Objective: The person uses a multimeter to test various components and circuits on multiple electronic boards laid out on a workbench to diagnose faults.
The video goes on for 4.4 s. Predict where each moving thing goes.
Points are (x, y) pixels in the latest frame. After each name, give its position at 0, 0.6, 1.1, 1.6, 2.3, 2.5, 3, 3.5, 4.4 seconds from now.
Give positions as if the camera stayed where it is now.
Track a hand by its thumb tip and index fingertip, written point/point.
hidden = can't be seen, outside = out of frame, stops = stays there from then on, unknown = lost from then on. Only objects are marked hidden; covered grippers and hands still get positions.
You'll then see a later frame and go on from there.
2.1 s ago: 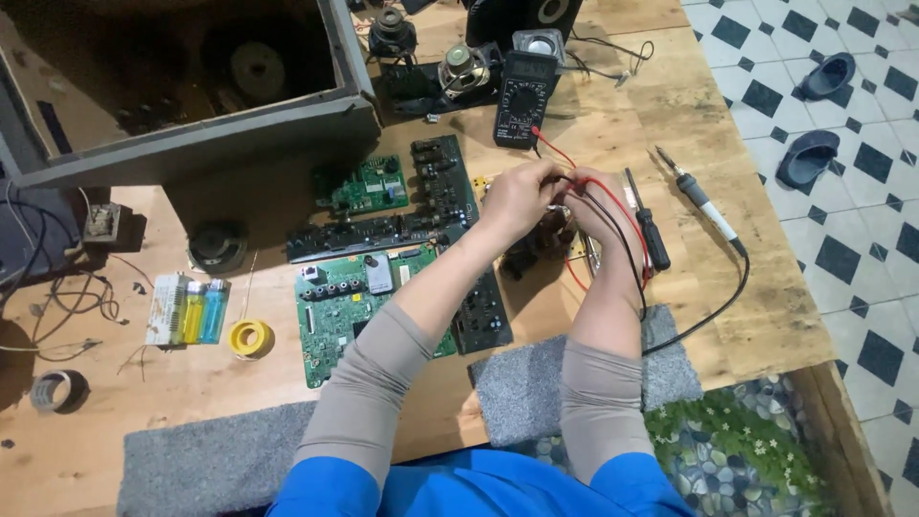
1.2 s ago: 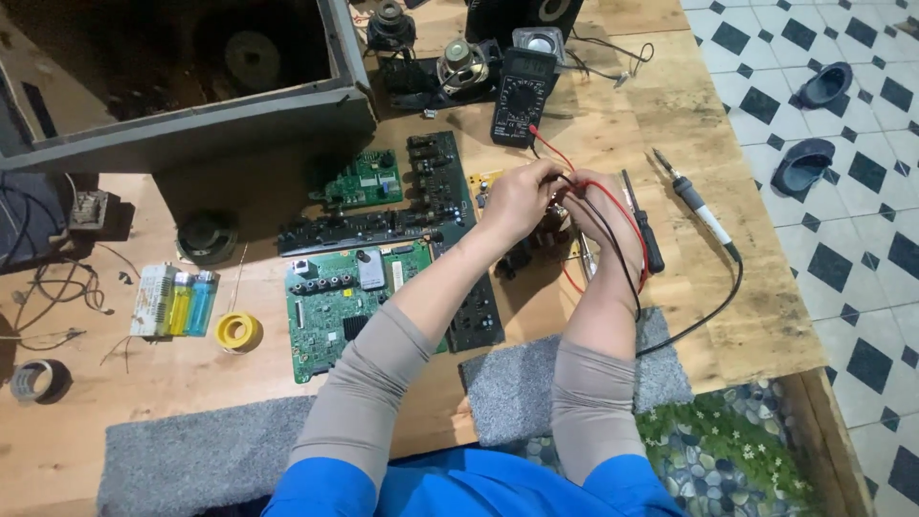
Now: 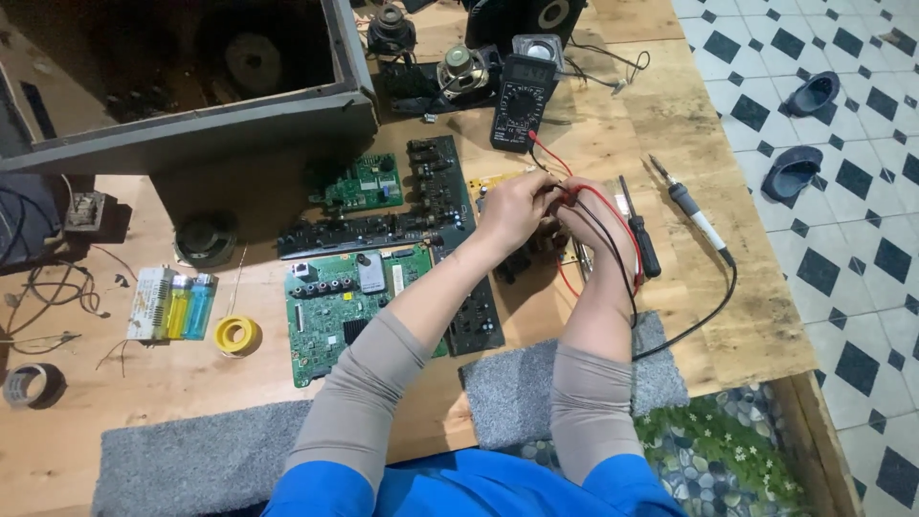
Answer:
red multimeter probe with lead: (566, 197) (532, 199) (518, 202) (571, 201) (561, 199) (561, 200) (565, 203) stops
black multimeter probe with lead: (547, 191) (507, 196) (498, 206) (532, 208) (539, 211) stops
left hand: (555, 192)/(555, 185) (519, 196)/(516, 184) (505, 207)/(505, 196) (539, 210)/(540, 198) (547, 210)/(552, 202) (548, 210)/(552, 203) (540, 217)/(539, 204) stops
right hand: (559, 212)/(557, 204) (520, 214)/(522, 201) (510, 215)/(510, 209) (551, 214)/(554, 208) (552, 210)/(549, 206) (550, 210)/(548, 207) (549, 217)/(550, 213) (553, 217)/(554, 213) (548, 224)/(553, 220)

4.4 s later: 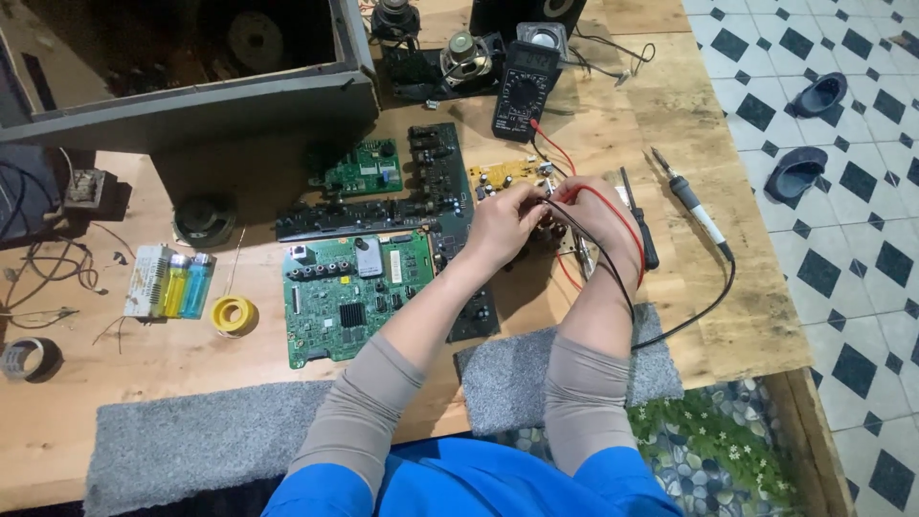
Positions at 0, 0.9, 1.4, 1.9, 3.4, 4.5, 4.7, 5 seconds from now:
red multimeter probe with lead: (563, 197) (559, 195) (552, 195) (543, 200) (547, 198) (545, 188) stops
black multimeter probe with lead: (537, 203) (513, 208) (508, 214) (507, 211) (509, 215) (502, 206) (498, 202) (496, 199)
left hand: (542, 207)/(545, 193) (518, 211)/(517, 200) (516, 216)/(513, 205) (516, 216)/(513, 206) (517, 218)/(517, 207) (513, 210)/(511, 197) (505, 206)/(505, 194) (499, 202)/(500, 192)
right hand: (547, 211)/(552, 207) (545, 207)/(544, 202) (542, 206)/(538, 199) (532, 208)/(531, 202) (537, 211)/(536, 204) (529, 194)/(533, 202) stops

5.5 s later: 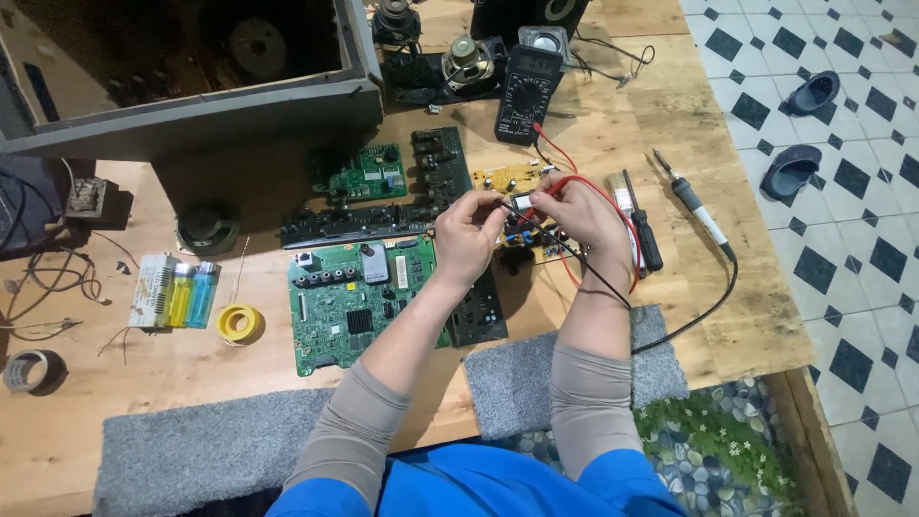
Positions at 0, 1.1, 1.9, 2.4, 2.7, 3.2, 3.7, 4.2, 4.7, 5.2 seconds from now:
red multimeter probe with lead: (550, 191) (551, 230) (546, 230) (539, 233) (537, 236) stops
black multimeter probe with lead: (500, 204) (511, 217) (511, 222) (511, 229) (501, 225) (492, 222) stops
left hand: (503, 207)/(501, 199) (513, 218)/(515, 206) (515, 227)/(519, 212) (515, 233)/(518, 223) (508, 229)/(510, 222) (496, 228)/(498, 217) stops
right hand: (533, 202)/(537, 209) (537, 218)/(535, 228) (529, 221)/(529, 230) (523, 226)/(523, 233) stops

